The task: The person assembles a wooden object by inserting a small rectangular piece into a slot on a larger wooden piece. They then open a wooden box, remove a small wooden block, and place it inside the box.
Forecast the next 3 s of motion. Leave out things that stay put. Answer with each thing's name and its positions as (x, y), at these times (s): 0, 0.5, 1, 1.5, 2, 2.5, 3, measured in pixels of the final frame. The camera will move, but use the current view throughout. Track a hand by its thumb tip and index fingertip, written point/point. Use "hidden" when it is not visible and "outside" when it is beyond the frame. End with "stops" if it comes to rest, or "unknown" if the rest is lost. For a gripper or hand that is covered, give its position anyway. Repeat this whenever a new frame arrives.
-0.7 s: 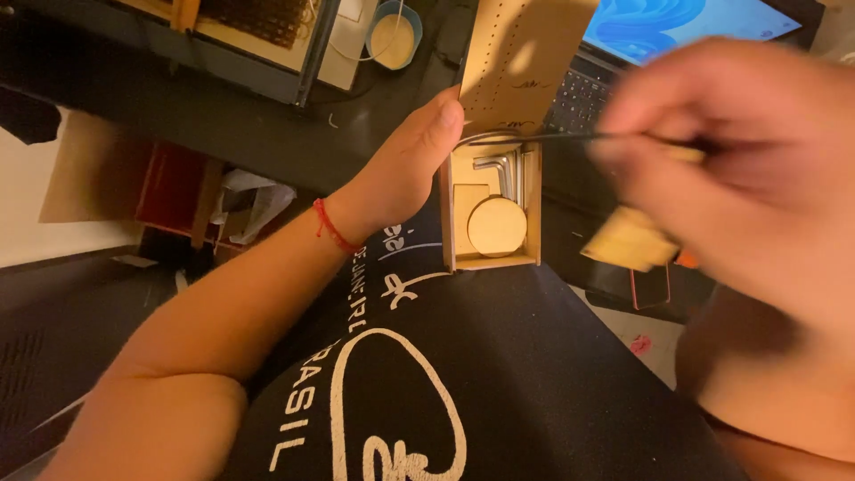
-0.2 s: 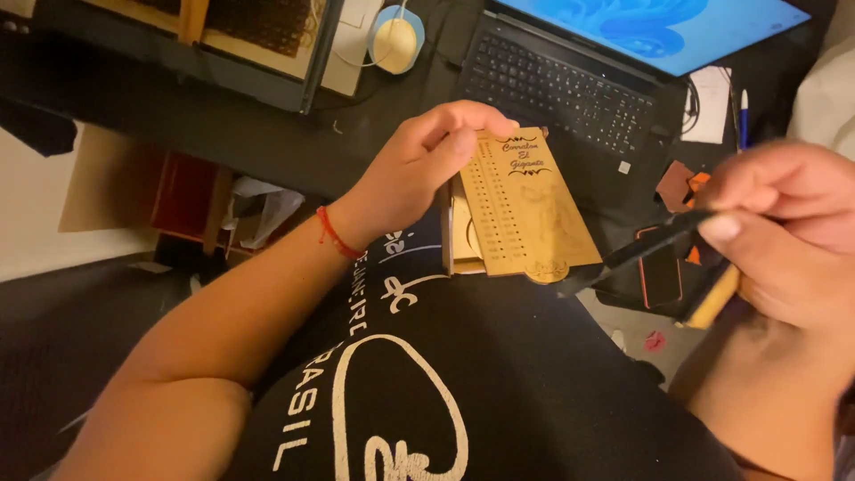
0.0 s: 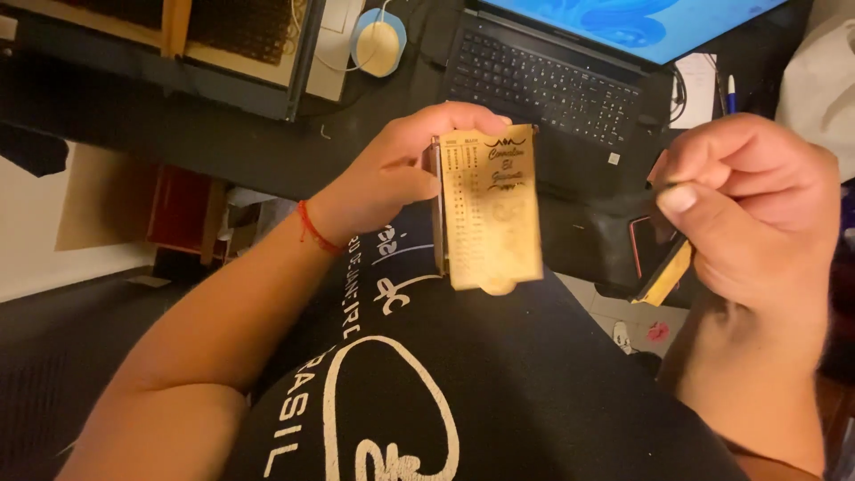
wooden box with engraved hinged lid: (489, 207) (479, 196) (480, 192) (478, 181) (370, 189) (339, 185) (409, 162)
thin black rectangular sheet: (641, 234) (714, 64) (674, 57) (645, 80) (425, 47) (400, 36) (546, 48)
small stack of wooden pieces: (665, 273) (752, 223) (733, 197) (679, 201) (434, 89) (428, 83) (586, 127)
left hand: (451, 183)/(498, 133) (456, 183)/(488, 123) (444, 189)/(489, 117) (431, 113)/(463, 116) (280, 126)/(321, 133) (244, 128)/(277, 154) (321, 87)/(388, 97)
right hand: (664, 186)/(681, 172) (779, 123)/(771, 129) (720, 115)/(719, 190) (672, 135)/(667, 201) (448, 77)/(455, 83) (434, 59)/(433, 56) (580, 88)/(578, 91)

